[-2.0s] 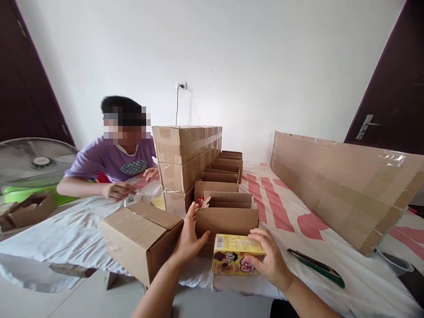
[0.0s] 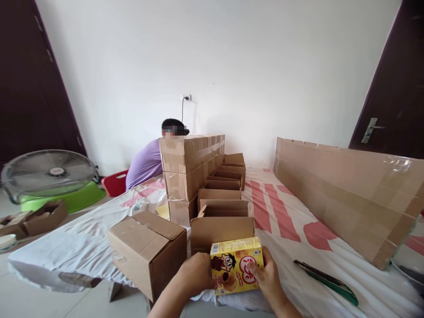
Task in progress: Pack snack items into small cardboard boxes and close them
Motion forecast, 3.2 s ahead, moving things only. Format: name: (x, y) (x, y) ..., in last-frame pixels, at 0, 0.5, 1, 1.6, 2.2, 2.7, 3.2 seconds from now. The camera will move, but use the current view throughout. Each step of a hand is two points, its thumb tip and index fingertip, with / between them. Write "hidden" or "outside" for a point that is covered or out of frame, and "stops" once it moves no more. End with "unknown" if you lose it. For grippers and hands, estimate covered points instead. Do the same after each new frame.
yellow snack carton: (237, 266) (228, 267) (232, 254) (231, 243) (220, 240) (216, 232) (218, 221)
small open cardboard box: (223, 227) (223, 227) (223, 227) (223, 227) (224, 211) (222, 203) (223, 196)
left hand: (212, 286)/(213, 274) (209, 280)/(215, 256) unknown
right hand: (249, 261)/(252, 247) (237, 279)/(239, 251) (238, 266)/(244, 250) (243, 265)/(253, 245) (238, 280)/(241, 251) (238, 283)/(235, 257) (239, 287)/(234, 263)

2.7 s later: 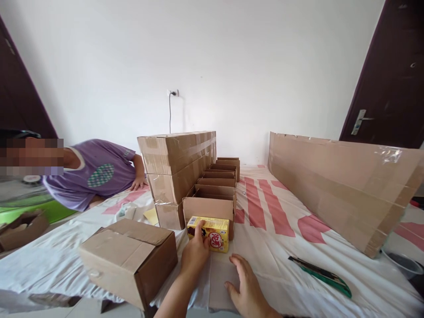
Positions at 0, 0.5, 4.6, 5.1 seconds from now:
yellow snack carton: (209, 234) (211, 223) hidden (219, 217)
left hand: (205, 238)/(203, 223) (209, 227)/(204, 213) unknown

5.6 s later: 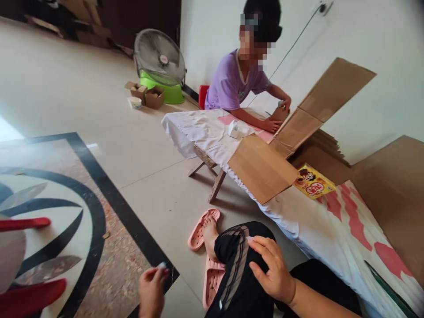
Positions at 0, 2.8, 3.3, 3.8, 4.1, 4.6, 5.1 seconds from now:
small taped cardboard box: (263, 168) hidden (264, 175) (325, 203) (341, 216) (332, 213) (339, 213)
green utility knife: (391, 292) (391, 292) (391, 292) (391, 292) (391, 292) (391, 292) (380, 281)

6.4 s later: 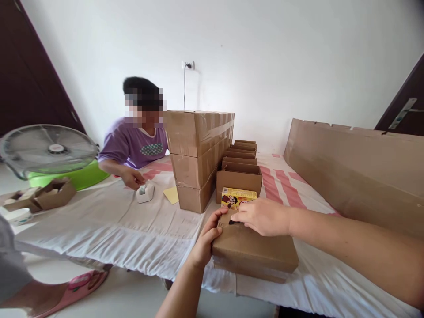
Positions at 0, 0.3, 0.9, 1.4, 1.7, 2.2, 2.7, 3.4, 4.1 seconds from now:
small taped cardboard box: (254, 247) (257, 246) (256, 244) (256, 245) (256, 245) (255, 246) (258, 245) (266, 247) (270, 257)
green utility knife: hidden (250, 225) (292, 228) (317, 254) (352, 296) stops
left hand: (220, 229)/(226, 211) (223, 231)/(227, 212) (223, 229)/(227, 211) (223, 229)/(227, 208) (223, 228)/(228, 208) (223, 230)/(223, 215) (226, 232)/(234, 213) (235, 238)/(235, 215) (237, 257)/(238, 222)

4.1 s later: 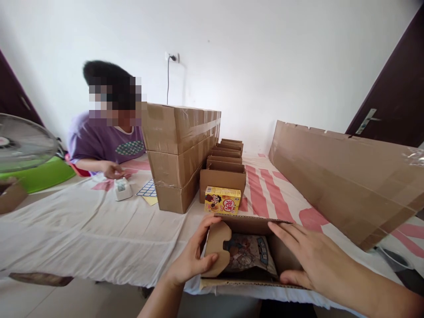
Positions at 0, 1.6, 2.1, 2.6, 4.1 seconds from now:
small taped cardboard box: (248, 253) (268, 265) (263, 256) (228, 227) (221, 210)
blue and white snack bag: (249, 254) hidden hidden (256, 185) (248, 244)
left hand: (216, 255)/(219, 220) (220, 293)/(228, 215) (232, 274)/(225, 209) (209, 242)/(197, 201) (229, 263)/(227, 247)

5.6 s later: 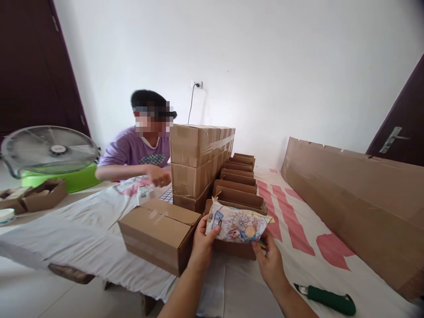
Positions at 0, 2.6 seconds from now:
left hand: (219, 224)/(214, 215) (225, 233)/(216, 217)

